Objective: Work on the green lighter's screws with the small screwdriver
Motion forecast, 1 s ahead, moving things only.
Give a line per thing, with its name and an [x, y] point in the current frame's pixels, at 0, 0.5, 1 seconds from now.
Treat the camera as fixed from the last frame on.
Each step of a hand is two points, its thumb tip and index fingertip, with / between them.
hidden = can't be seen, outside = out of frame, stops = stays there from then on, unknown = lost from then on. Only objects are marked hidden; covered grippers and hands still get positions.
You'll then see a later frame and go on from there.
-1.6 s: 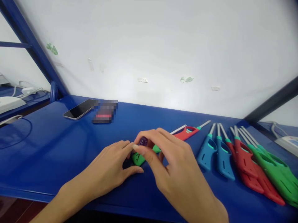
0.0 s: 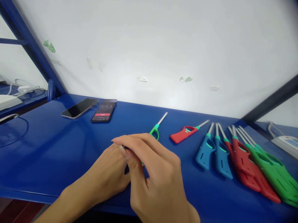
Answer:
small purple screwdriver: [141, 149] [147, 151] [137, 153]
right hand: [129, 151]/[112, 141] [140, 146]/[134, 143] [137, 157]/[122, 146]

